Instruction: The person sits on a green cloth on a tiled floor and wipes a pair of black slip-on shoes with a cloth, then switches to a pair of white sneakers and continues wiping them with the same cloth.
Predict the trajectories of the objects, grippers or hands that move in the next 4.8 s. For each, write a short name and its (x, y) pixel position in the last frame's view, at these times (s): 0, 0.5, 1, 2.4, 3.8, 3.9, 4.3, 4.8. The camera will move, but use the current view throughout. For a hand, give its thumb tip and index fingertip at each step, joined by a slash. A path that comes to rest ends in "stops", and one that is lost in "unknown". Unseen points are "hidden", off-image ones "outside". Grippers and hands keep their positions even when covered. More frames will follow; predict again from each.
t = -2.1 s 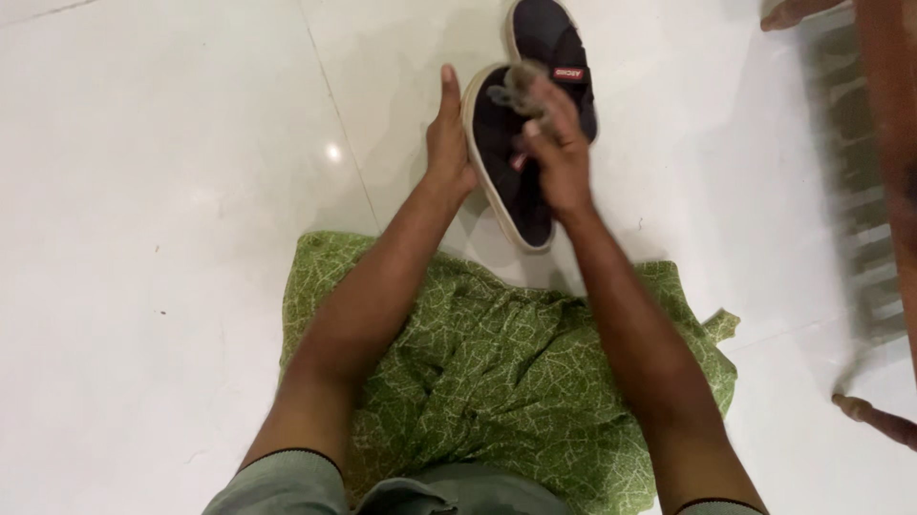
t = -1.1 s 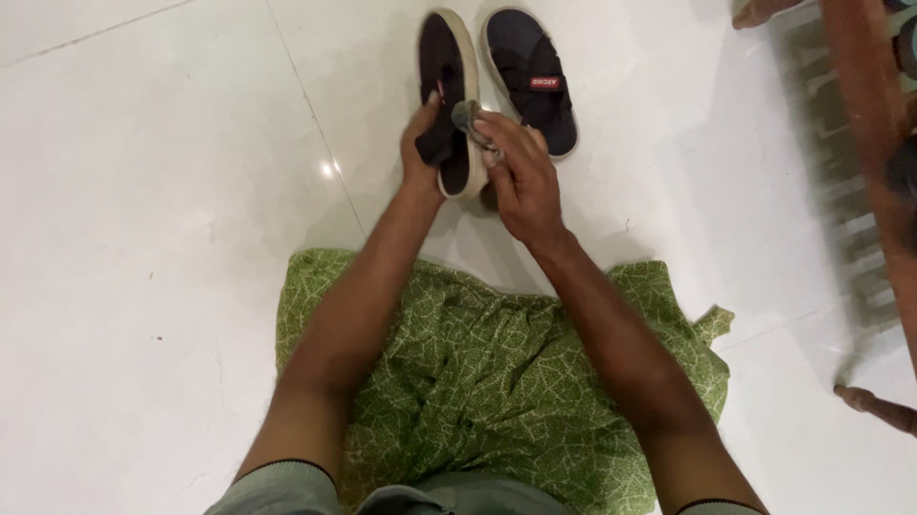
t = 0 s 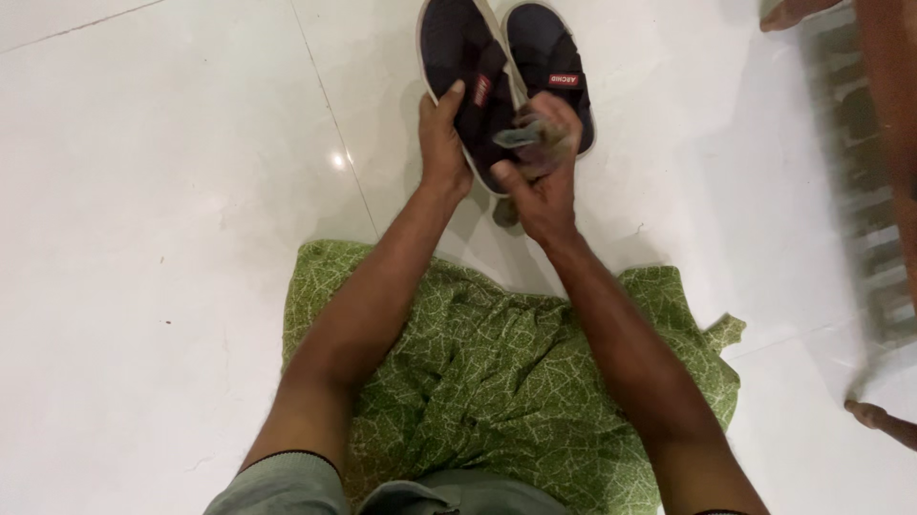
black sandal with white sole and red label: (470, 89) (483, 95) (501, 110) (509, 127) (491, 122) (473, 90) (488, 104) (491, 129)
crumpled grey-brown wiping rag: (530, 140) (566, 124) (576, 46) (554, 137) (487, 56) (459, 96) (583, 169) (491, 80)
left hand: (456, 86)/(463, 79) (408, 68)/(478, 48) (447, 79)/(514, 67) (476, 80)/(531, 73) (452, 77)/(502, 60) (431, 75)/(491, 59) (412, 58)/(479, 48) (447, 69)/(485, 68)
right hand: (501, 166)/(539, 108) (532, 134)/(545, 139) (628, 5)/outside (578, 128)/(558, 127) (507, 72)/(496, 23) (479, 122)/(456, 80) (591, 165)/(579, 150) (495, 118)/(477, 92)

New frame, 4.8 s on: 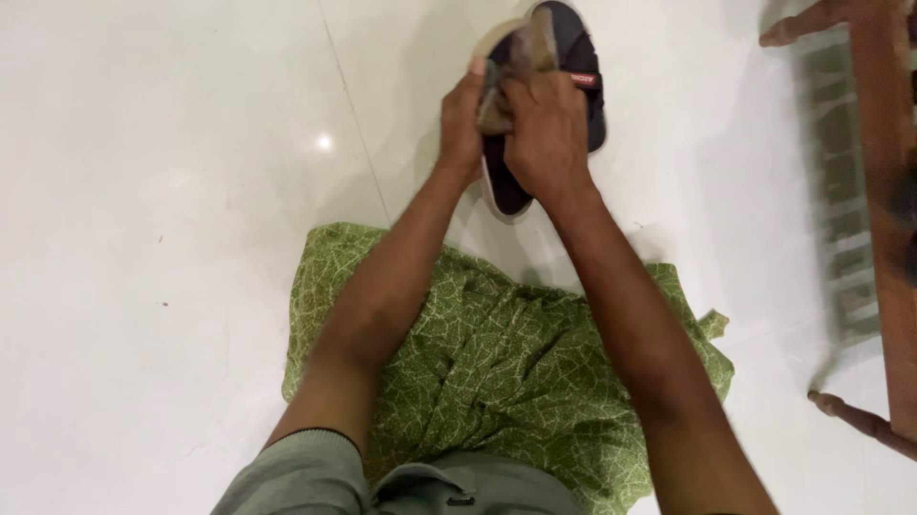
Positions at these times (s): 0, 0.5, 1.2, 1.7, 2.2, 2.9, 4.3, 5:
black sandal with white sole and red label: (507, 122) (495, 101) (490, 120) (490, 129) (499, 136) (489, 112) (541, 84) (501, 68)
crumpled grey-brown wiping rag: (516, 72) (568, 71) (545, 156) (543, 169) (545, 165) (519, 169) (604, 100) (530, 60)
left hand: (470, 58)/(505, 60) (445, 47)/(465, 60) (501, 145)/(487, 88) (493, 120)/(482, 96) (518, 203)/(510, 135) (494, 128)/(485, 126) (517, 51)/(510, 23) (502, 42)/(492, 43)
right hand: (516, 111)/(501, 83) (597, 71)/(585, 64) (553, 169)/(554, 148) (544, 178)/(542, 160) (549, 172)/(548, 156) (516, 210)/(514, 158) (614, 92)/(613, 81) (515, 100)/(516, 58)

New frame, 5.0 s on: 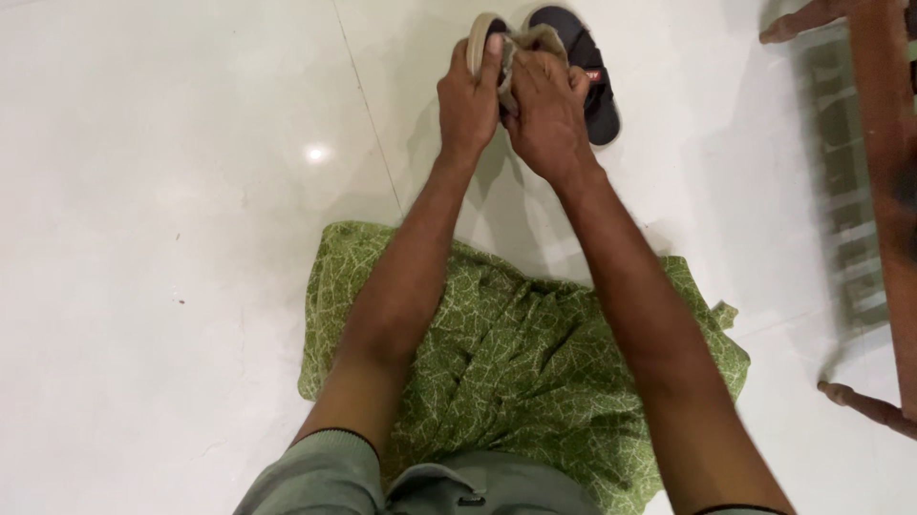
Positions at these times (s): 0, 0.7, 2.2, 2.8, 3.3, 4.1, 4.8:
black sandal with white sole and red label: (499, 69) (526, 80) (540, 115) (538, 166) (520, 214) (522, 100) (509, 107)
crumpled grey-brown wiping rag: (527, 60) (613, 67) (594, 140) (590, 149) (578, 162) (578, 147) (518, 43)
left hand: (499, 42)/(489, 43) (499, 42)/(484, 34) (496, 67)/(524, 75) (512, 84)/(498, 138) (505, 106)/(495, 172) (463, 50)/(539, 38) (461, 44)/(522, 41)
right hand: (514, 100)/(513, 58) (610, 74)/(617, 46) (581, 149)/(583, 124) (592, 157)/(581, 138) (561, 205)/(548, 164) (551, 161)/(561, 140) (513, 103)/(498, 72)

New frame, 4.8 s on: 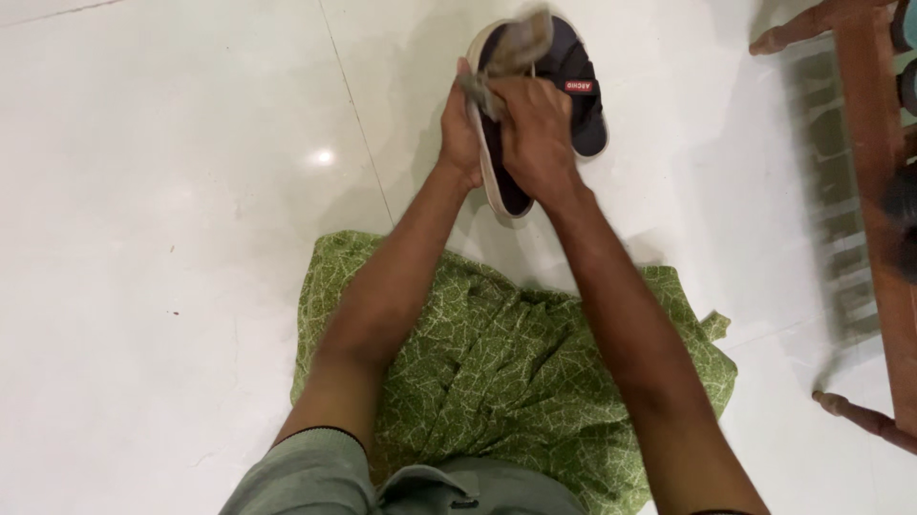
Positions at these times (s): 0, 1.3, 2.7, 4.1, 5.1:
black sandal with white sole and red label: (503, 122) (512, 119) (495, 103) (582, 173) (559, 174)
crumpled grey-brown wiping rag: (510, 60) (524, 60) (523, 126) (582, 92) (661, 137)
left hand: (456, 62)/(514, 59) (474, 64)/(534, 59) (446, 58)/(492, 42) (571, 120)/(595, 137) (513, 138)/(582, 151)
right hand: (506, 118)/(491, 88) (556, 79)/(529, 29) (550, 149)/(524, 116) (600, 116)/(595, 102) (659, 144)/(680, 102)

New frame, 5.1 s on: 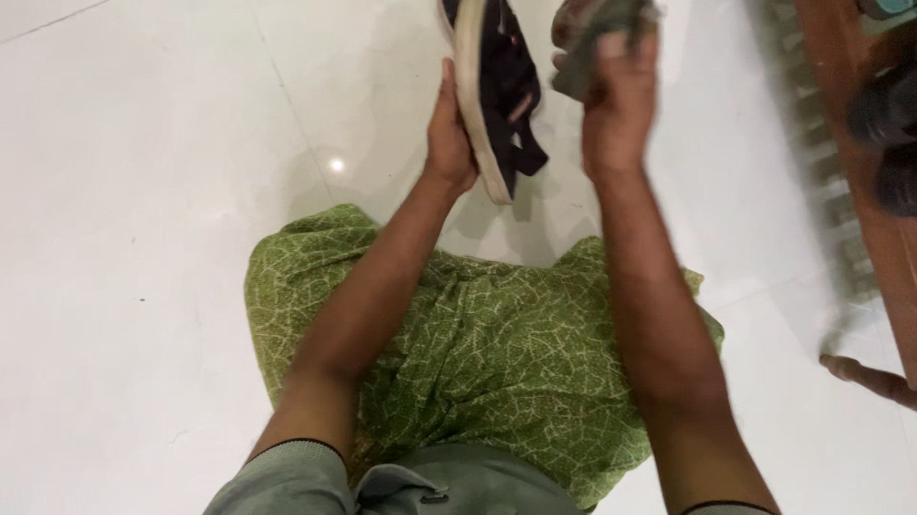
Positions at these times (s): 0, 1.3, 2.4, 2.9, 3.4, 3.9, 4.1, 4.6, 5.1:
black sandal with white sole and red label: (496, 97) (460, 93) (495, 121) (485, 115) (454, 80) (426, 50) (400, 58) (478, 104) (474, 99)
crumpled grey-brown wiping rag: (599, 40) (474, 61) (526, 58) (540, 98) (544, 131) (427, 59) (491, 151) (494, 58) (481, 38)
left hand: (441, 63)/(517, 68) (406, 44)/(464, 27) (464, 69)/(506, 63) (434, 53)/(495, 44) (386, 40)/(447, 15) (388, 50)/(437, 30) (311, 18)/outside (440, 49)/(493, 39) (430, 48)/(474, 26)
right hand: (593, 45)/outside (466, 107)/(446, 77) (519, 66)/(534, 21) (582, 82)/(548, 73) (560, 106)/(538, 91) (442, 136)/(422, 113) (502, 150)/(492, 158) (534, 88)/(499, 35) (498, 86)/(502, 30)

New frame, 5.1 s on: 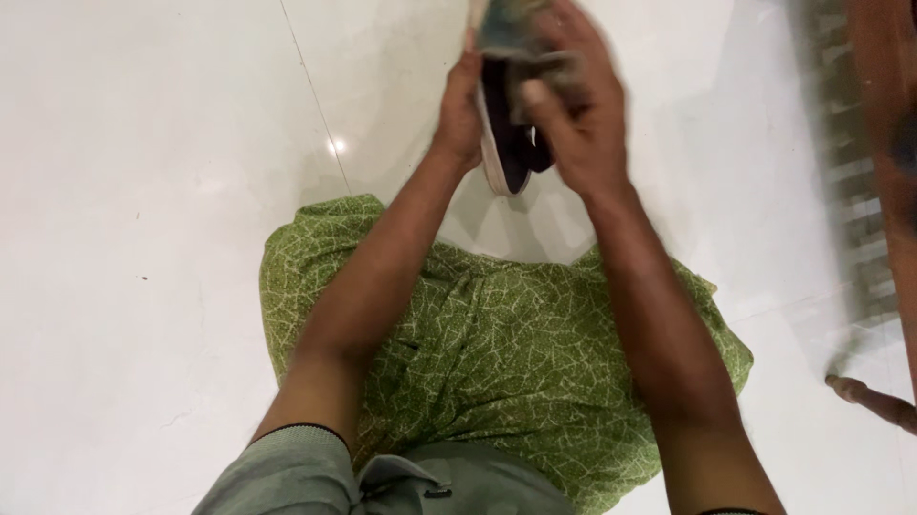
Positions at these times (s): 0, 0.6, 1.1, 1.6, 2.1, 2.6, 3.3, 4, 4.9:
black sandal with white sole and red label: (506, 103) (504, 89) (455, 71) (402, 78) (523, 143) (461, 82) (513, 63) (501, 82) (499, 81)
crumpled grey-brown wiping rag: (524, 43) (586, 56) (543, 111) (472, 126) (584, 61) (520, 138) (573, 92) (529, 105) (601, 103)
left hand: (467, 49)/(512, 29) (444, 31)/(504, 15) (393, 25)/(425, 12) (341, 67)/(372, 57) (521, 78)/(546, 104) (406, 51)/(438, 50) (499, 76)/(452, 38) (494, 94)/(477, 21) (468, 112)/(462, 24)
right hand: (535, 93)/(547, 36) (599, 79)/(609, 36) (568, 126)/(550, 86) (493, 163)/(467, 142) (568, 59)/(577, 25) (477, 196)/(511, 98) (561, 113)/(576, 66) (524, 127)/(505, 102) (611, 95)/(597, 87)

